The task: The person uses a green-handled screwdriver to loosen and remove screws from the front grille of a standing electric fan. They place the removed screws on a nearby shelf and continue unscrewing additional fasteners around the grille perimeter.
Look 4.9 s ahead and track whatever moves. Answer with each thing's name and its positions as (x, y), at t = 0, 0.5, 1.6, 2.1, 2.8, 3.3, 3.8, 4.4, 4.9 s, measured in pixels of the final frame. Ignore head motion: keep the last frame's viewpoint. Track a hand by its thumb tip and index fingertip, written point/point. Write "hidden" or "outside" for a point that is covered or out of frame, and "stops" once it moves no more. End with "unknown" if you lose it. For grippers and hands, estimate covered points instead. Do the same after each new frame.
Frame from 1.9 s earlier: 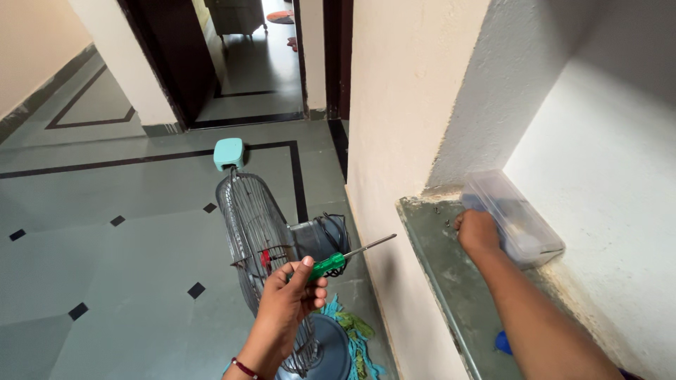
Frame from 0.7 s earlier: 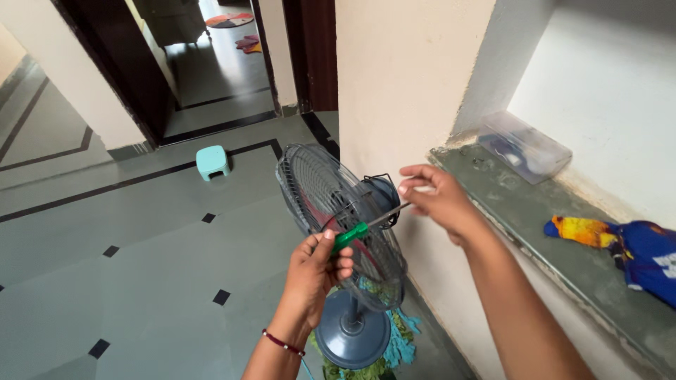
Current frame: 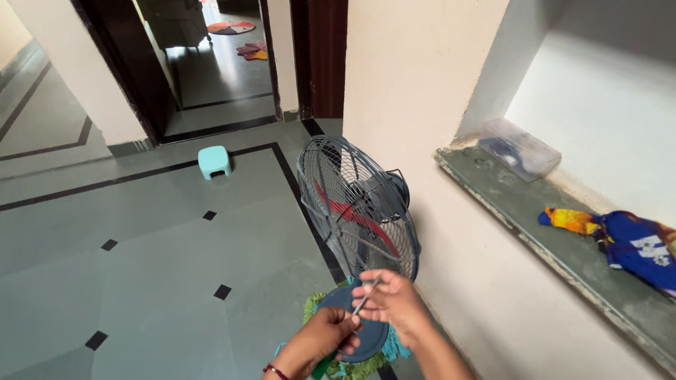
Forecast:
green-handled screwdriver: (346, 326) (357, 364) (351, 290) (351, 245) (369, 242) (357, 244) (310, 221) (296, 177) (281, 169)
left hand: (356, 319)/(356, 332) (359, 345)/(368, 348) (357, 298)/(363, 284) (352, 254)/(349, 244) (370, 252)/(365, 241) (357, 252)/(354, 244) (297, 224)/(292, 212) (269, 154)/(273, 155) (278, 140)/(282, 140)
right hand: (366, 285)/(362, 275) (368, 351)/(362, 348) (373, 257)/(394, 244) (414, 230)/(421, 222) (405, 230)/(407, 216) (401, 231)/(404, 221) (311, 218)/(308, 227) (294, 168)/(289, 168) (284, 165)/(281, 166)

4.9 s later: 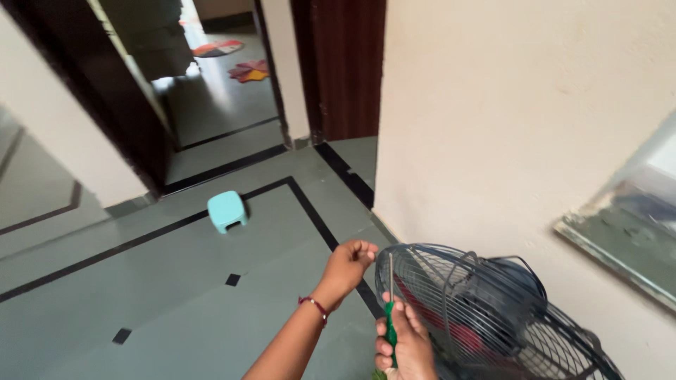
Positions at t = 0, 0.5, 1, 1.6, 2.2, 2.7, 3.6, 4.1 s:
green-handled screwdriver: (391, 304) (393, 287) (393, 298) (389, 293) (384, 288) (386, 287) (378, 285) (384, 287)
left hand: (372, 254)/(376, 251) (408, 235)/(422, 236) (406, 238)/(418, 243) (408, 242)/(421, 242) (406, 239)/(418, 240) (404, 238)/(417, 238) (399, 243)/(417, 238) (406, 257)/(416, 237)
right hand: (397, 300)/(385, 295) (399, 289)/(389, 284) (386, 299)/(403, 297) (379, 294)/(399, 288) (373, 291)/(395, 284) (373, 290)/(397, 283) (387, 284)/(376, 279) (374, 278)/(386, 280)

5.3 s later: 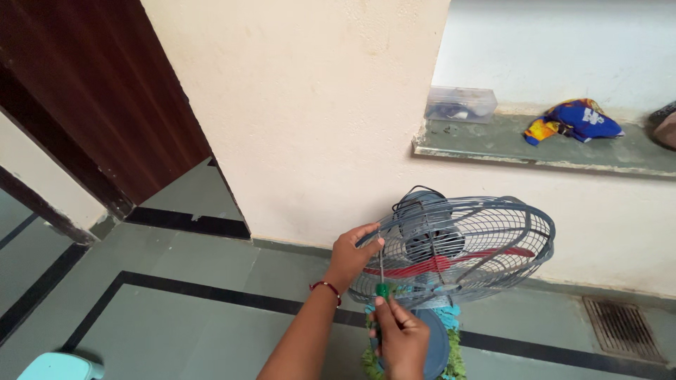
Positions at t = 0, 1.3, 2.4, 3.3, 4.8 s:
green-handled screwdriver: (382, 286) (397, 283) stops
left hand: (382, 241)/(378, 227) (373, 238)/(379, 226) (367, 240)/(382, 231) (366, 246)/(382, 231) (376, 252)/(377, 229)
right hand: (379, 301)/(382, 297) (389, 287)/(395, 284) (392, 296)/(395, 287) (389, 294)/(398, 285) (391, 296)/(401, 283)

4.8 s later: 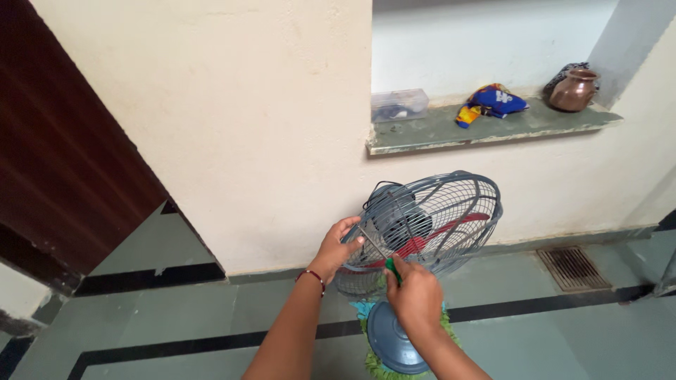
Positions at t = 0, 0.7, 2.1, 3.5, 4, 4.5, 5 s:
right hand: (388, 272)/(394, 258) (389, 271)/(376, 275) (393, 276)/(404, 272) (390, 278)/(376, 281) (391, 290)/(398, 270) (394, 264)/(388, 271) (396, 282)/(398, 266)

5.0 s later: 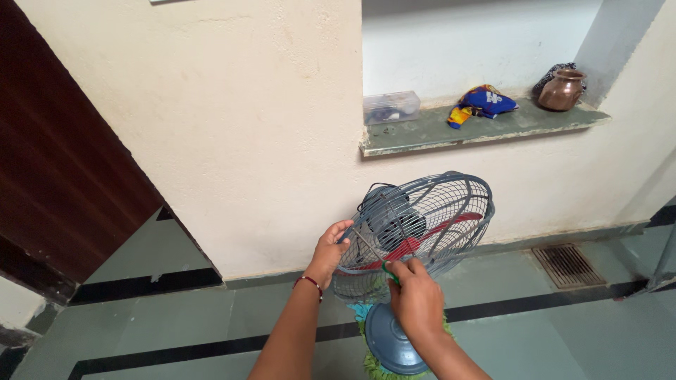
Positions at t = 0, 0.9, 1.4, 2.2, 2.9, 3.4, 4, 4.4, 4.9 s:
green-handled screwdriver: (384, 264) (384, 264) (373, 269) (372, 271) (380, 262) (388, 266) (378, 269) (369, 274) (375, 270)
left hand: (349, 242)/(353, 223) (349, 243)/(353, 225) (349, 243)/(354, 224) (349, 243)/(353, 225) (345, 224)/(354, 225) (352, 224)/(350, 230) stops
right hand: (390, 284)/(392, 269) (384, 279)/(395, 269) (378, 272)/(375, 276) (381, 273)/(376, 278) (391, 274)/(391, 260) (390, 276)/(399, 272) (376, 276)/(377, 281) (369, 277)/(375, 298) (374, 285)/(383, 268)

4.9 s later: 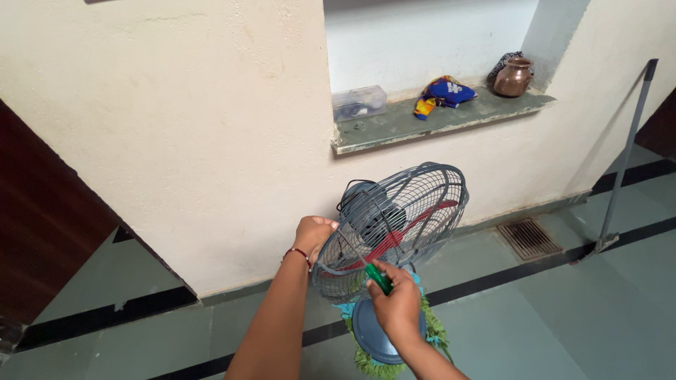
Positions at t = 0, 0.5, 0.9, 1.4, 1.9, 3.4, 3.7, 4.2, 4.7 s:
right hand: (370, 282)/(377, 265) (366, 270)/(371, 268) (372, 264)/(370, 277) (371, 273)/(377, 270) (359, 279)/(367, 274) (384, 272)/(379, 279) (376, 272)/(379, 267) (381, 273)/(375, 277) (378, 272)/(372, 278)

